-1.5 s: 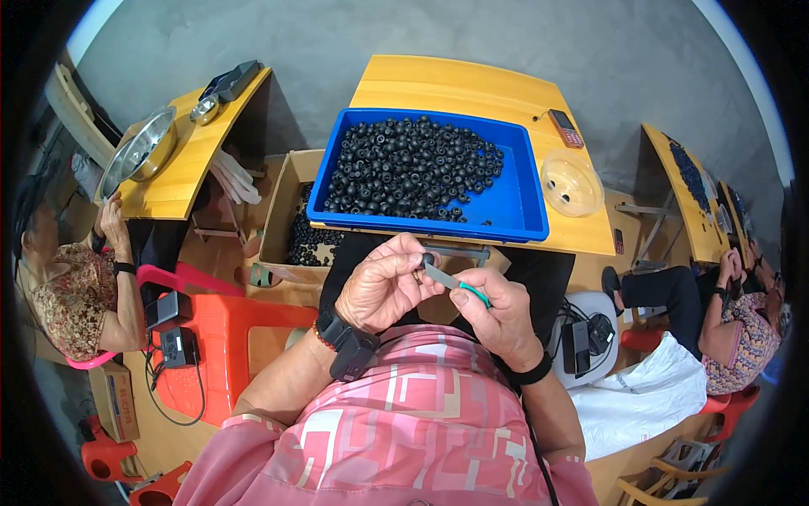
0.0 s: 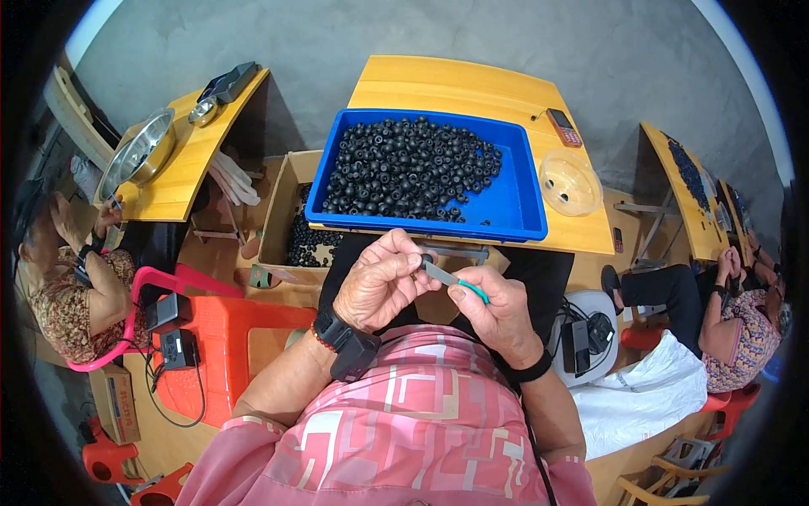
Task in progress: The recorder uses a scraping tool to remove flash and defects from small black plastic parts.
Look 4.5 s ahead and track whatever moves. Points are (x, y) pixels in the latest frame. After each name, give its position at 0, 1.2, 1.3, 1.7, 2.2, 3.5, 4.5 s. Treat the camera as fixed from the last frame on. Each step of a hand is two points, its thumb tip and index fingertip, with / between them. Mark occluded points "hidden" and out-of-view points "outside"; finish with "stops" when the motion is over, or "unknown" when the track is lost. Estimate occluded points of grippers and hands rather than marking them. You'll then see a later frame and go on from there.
scraping knife with teal handle: (459, 282) (474, 270) (477, 263) (477, 262) (470, 269) (484, 267) (468, 282)
small round black plastic part: (426, 261) (446, 290) (444, 285) hidden hidden hidden hidden
left hand: (412, 256)/(410, 258) (433, 281)/(435, 278) (430, 277)/(430, 274) (262, 178)/(258, 174) (360, 194)/(350, 184) (418, 242)/(426, 238) (415, 249)/(421, 250)
right hand: (454, 290)/(455, 282) (454, 281)/(454, 285) (460, 276)/(459, 278) (461, 273)/(461, 278) (454, 278)/(456, 282) (463, 275)/(465, 273) (456, 291)/(459, 277)

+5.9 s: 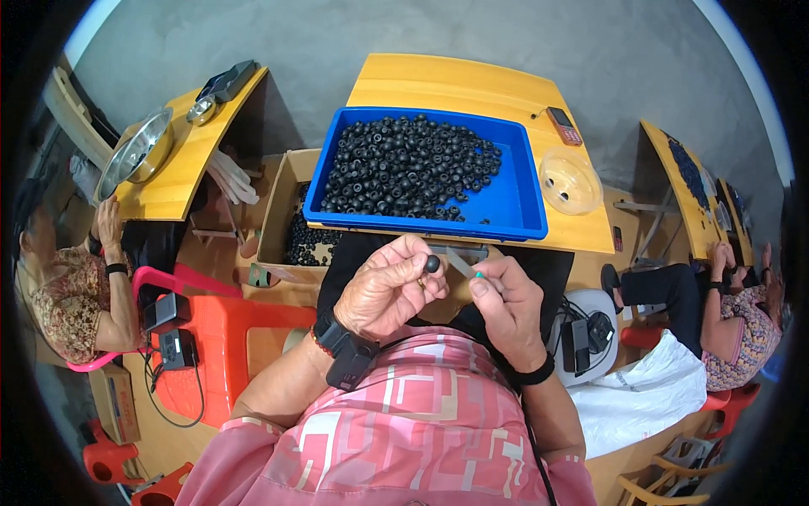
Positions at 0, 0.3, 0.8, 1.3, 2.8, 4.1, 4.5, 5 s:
scraping knife with teal handle: (475, 275) (465, 284) (464, 285) (465, 282) (471, 300) (461, 285) (485, 264) (464, 287)
right hand: (476, 281)/(475, 273) (463, 293)/(464, 281) (461, 293)/(462, 280) (461, 289)/(464, 281) (451, 303)/(467, 279) (457, 294)/(458, 283) (484, 274)/(484, 266) (460, 295)/(461, 282)

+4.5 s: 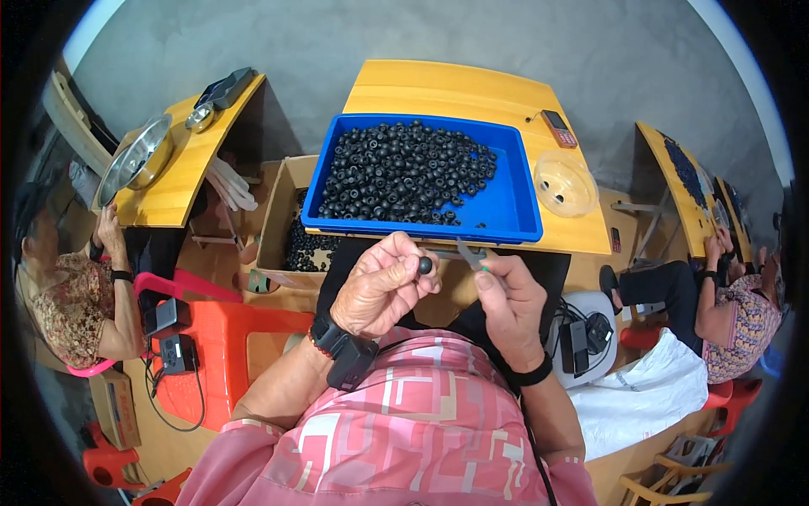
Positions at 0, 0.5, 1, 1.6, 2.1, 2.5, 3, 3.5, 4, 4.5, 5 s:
scraping knife with teal handle: (482, 267) (461, 289) (460, 287) (488, 275) (456, 315) (469, 301) (453, 321) (474, 292) (461, 303) (471, 293) (470, 291)
small round black plastic part: (425, 266) (426, 264) (426, 264) (438, 276) (447, 284) (444, 282) (443, 284) (445, 282) (404, 240) hidden hidden
left hand: (410, 259)/(414, 258) (410, 255)/(414, 254) (409, 255)/(415, 256) (423, 268)/(420, 268) (435, 280)/(431, 278) (431, 278)/(427, 274) (428, 278)/(424, 276) (433, 280)/(429, 272) (393, 237)/(386, 236) (288, 183)/(272, 172) (359, 189)/(359, 171)
right hand: (480, 277)/(480, 269) (457, 297)/(458, 285) (456, 295)/(455, 285) (463, 281)/(474, 263) (449, 311)/(454, 289) (456, 303)/(462, 276) (448, 316)/(443, 298) (450, 294)/(461, 278) (443, 304)/(453, 301) (451, 295)/(462, 289) (450, 291)/(465, 292)

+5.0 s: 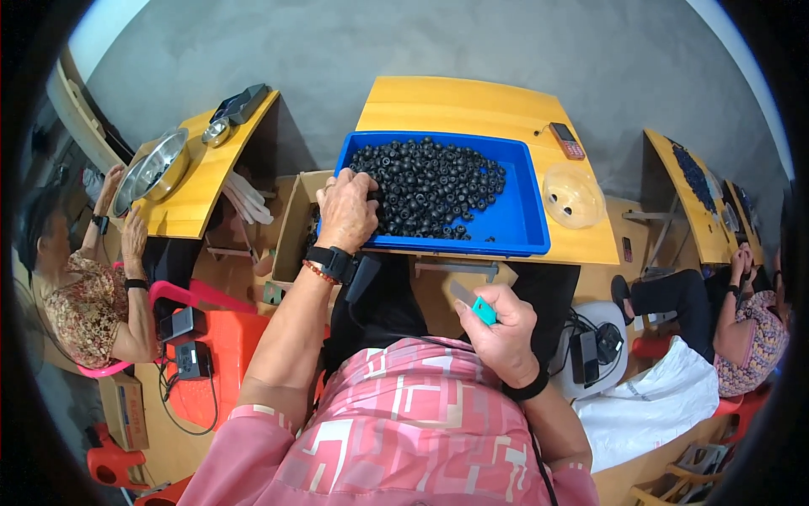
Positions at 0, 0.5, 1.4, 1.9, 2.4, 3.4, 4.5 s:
scraping knife with teal handle: (478, 304) (490, 294) (493, 282) (481, 297) (486, 295) (495, 288) (464, 297)
small round black plastic part: hidden (382, 212) (456, 289) (457, 298) (460, 296) (446, 291) (431, 275)
left hand: (371, 206)/(371, 188) (389, 215)/(379, 206) (460, 307)/(455, 282) (456, 316)/(445, 290) (448, 288)/(451, 281) (435, 286)/(436, 283) (418, 267)/(422, 268)
right hand: (459, 303)/(473, 305) (467, 297)/(476, 293) (468, 291)/(468, 289) (459, 304)/(460, 295) (457, 305)/(463, 289) (472, 298)/(472, 290) (459, 306)/(463, 300)

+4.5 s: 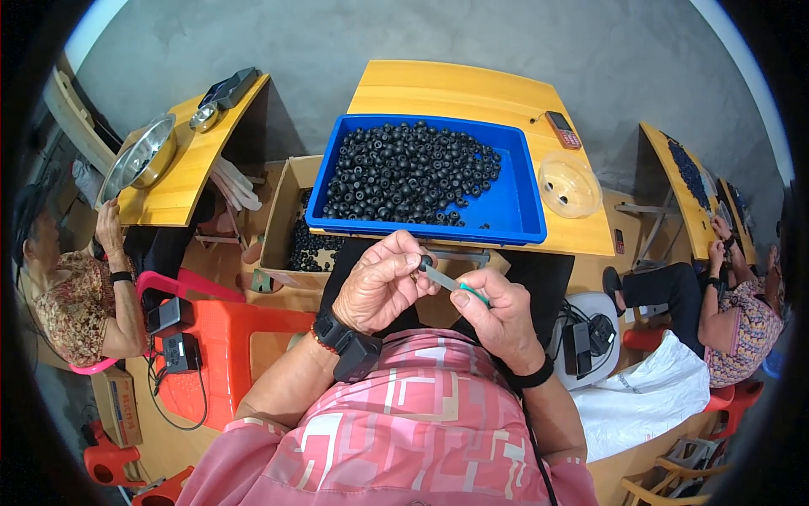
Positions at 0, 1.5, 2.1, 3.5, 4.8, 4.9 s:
scraping knife with teal handle: (459, 286) (485, 275) (457, 312) (473, 287) (482, 279) (490, 277)
small round black plastic part: (425, 262) (434, 274) (446, 278) hidden hidden hidden
small round black plastic part: hidden hidden hidden hidden (397, 202) (418, 232)
left hand: (411, 254)/(415, 255) (419, 268)/(427, 265) (430, 278)/(434, 275) (345, 212)/(354, 205) (392, 208)/(390, 197) (415, 234)/(415, 223)
right hand: (453, 295)/(458, 289) (464, 283)/(473, 264) (443, 315)/(441, 291) (452, 291)/(461, 281) (461, 285)/(463, 273) (467, 279)/(469, 267)

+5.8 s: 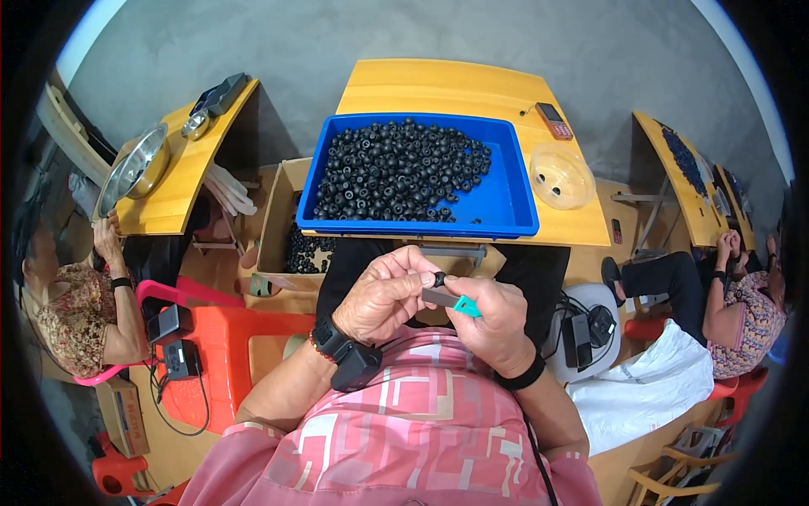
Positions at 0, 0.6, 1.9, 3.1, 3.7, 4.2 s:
scraping knife with teal handle: (459, 304) (466, 296) (454, 283) (476, 274) (448, 313) (464, 286)
small round black plastic part: (439, 278) (432, 274) (418, 260) (421, 266) (440, 281) (440, 280)
left hand: (424, 277)/(429, 273) (413, 271)/(421, 266) (397, 257)/(405, 251) (405, 261)/(413, 255) (424, 277)/(429, 272) (426, 275)/(422, 270)
right hand: (445, 302)/(450, 280) (444, 301)/(456, 278) (449, 293)/(453, 284) (456, 282)/(467, 260) (442, 309)/(443, 290) (439, 294)/(450, 275)

